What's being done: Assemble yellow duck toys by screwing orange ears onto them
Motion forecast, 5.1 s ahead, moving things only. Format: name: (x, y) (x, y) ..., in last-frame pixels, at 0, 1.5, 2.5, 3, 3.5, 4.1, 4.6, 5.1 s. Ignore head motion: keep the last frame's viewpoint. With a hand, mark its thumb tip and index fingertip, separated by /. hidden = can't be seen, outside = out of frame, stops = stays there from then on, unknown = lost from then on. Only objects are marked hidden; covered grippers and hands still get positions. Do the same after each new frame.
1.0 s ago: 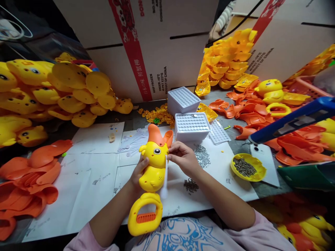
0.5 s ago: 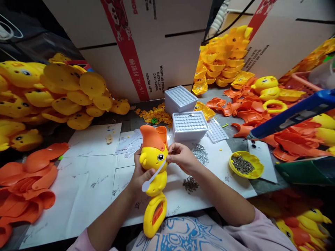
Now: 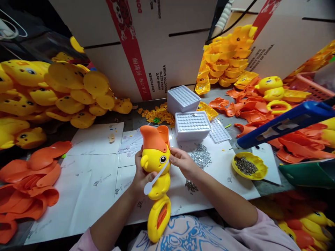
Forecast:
yellow duck toy with orange beak: (158, 180) (159, 173) (166, 173) (169, 169) (169, 169) (171, 175) stops
yellow duck toy without beak: hidden (79, 154) (82, 152) (95, 148) stops
blue electric screwdriver: (285, 125) (285, 125) (285, 125) (285, 125) (288, 118) (261, 157) (254, 172) (250, 175)
left hand: (158, 172)/(147, 150) (154, 153)/(152, 142) (113, 152)/(90, 142) (137, 145)/(129, 134) (156, 155)/(142, 134) (163, 160)/(152, 136) (166, 162)/(152, 138) (165, 161)/(153, 139)
right hand: (168, 157)/(158, 152) (163, 158)/(165, 151) (159, 164)/(168, 139) (316, 149)/outside (273, 132)/(283, 125) (243, 165)/(236, 151) (255, 178)/(235, 165) (269, 184)/(239, 166)

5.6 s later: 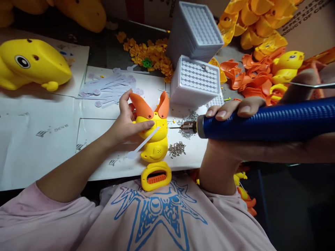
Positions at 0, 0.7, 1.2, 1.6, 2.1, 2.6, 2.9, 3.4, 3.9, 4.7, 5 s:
blue electric screwdriver: (264, 123) (240, 122) (215, 120) (219, 114) (224, 106) hidden (300, 87) (280, 101) (280, 101) hidden (271, 94)
left hand: (153, 124)/(132, 89) (155, 123)/(133, 90) (155, 124)/(132, 92) (157, 125)/(134, 91) (156, 125)/(134, 90) (154, 122)/(136, 96) (163, 119)/(144, 94) (159, 118)/(141, 93) (160, 117)/(141, 93) (156, 111)/(143, 94) (157, 112)/(142, 94)

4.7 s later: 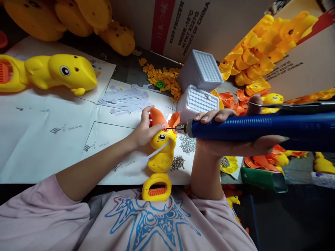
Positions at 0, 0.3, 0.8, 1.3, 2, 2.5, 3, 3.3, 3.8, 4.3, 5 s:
blue electric screwdriver: (261, 130) (258, 131) (258, 132) (257, 133) (256, 135) (252, 131) (267, 126) (263, 118) (260, 117) (270, 142) (276, 154)
right hand: (292, 134)/(256, 88) (298, 143)/(245, 109) (288, 145)/(281, 87) (282, 146)/(261, 105) (283, 147)/(265, 93) (287, 150)/(235, 113) (286, 130)/(261, 91) (251, 119)/(236, 109) (247, 119)/(230, 112) (320, 152)/(285, 109) (308, 163)/(274, 124)

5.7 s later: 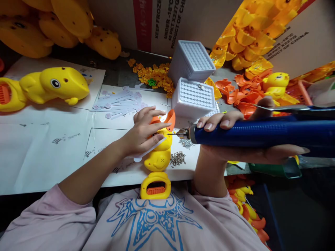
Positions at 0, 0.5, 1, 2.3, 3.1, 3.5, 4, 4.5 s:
yellow duck toy with orange beak: (158, 152) (158, 152) (158, 153) (162, 151) (144, 145) (146, 152) (145, 151) hidden
blue electric screwdriver: (262, 134) (262, 125) (248, 117) (266, 97) (263, 97) (258, 97) (267, 99) (239, 113)
left hand: (161, 135)/(170, 126) (160, 134)/(167, 124) (162, 135)/(167, 120) (157, 141)/(156, 128) (126, 110)/(129, 98) (149, 111)/(141, 102) (144, 111)/(141, 102) unknown
right hand: (318, 149)/(255, 122) (291, 125)/(268, 80) (266, 122)/(229, 111) (236, 98)/(228, 101) (235, 101)/(227, 101) (229, 101)/(222, 103) (246, 103)/(230, 104) (302, 103)/(239, 86)

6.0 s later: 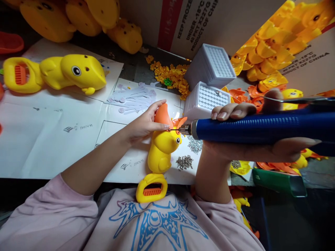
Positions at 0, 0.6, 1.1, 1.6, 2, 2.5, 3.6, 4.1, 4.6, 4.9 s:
blue electric screwdriver: (263, 128) (273, 135) (286, 123) (294, 119) (282, 115) (294, 132) (269, 148) (277, 149) (283, 152) (283, 146)
left hand: (171, 128)/(168, 101) (174, 127)/(165, 100) (173, 128)/(166, 100) (169, 124)/(162, 98) (170, 123)/(159, 97) (173, 132)/(160, 99) (174, 137)/(175, 140) (177, 138)/(174, 139) (178, 140)/(178, 134) (176, 142)/(177, 124)
right hand: (317, 137)/(267, 102) (291, 156)/(264, 102) outside/(288, 88) (279, 116)/(259, 116) (259, 113)/(247, 113) (308, 129)/(271, 122) (306, 166)/(295, 133) (319, 164)/(306, 129) outside/(300, 133) (325, 167)/(299, 124)

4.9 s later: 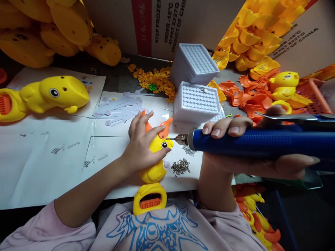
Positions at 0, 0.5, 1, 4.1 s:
yellow duck toy without beak: (39, 97) (39, 97) (39, 97) (44, 111)
blue electric screwdriver: (262, 144) (255, 142) hidden (324, 135)
left hand: (167, 148)/(164, 129) (167, 148)/(164, 127) (172, 147)/(165, 122) unknown
right hand: (312, 166)/(273, 117) (296, 164)/(255, 127) (265, 141)/(224, 110) (233, 222)/(225, 203)

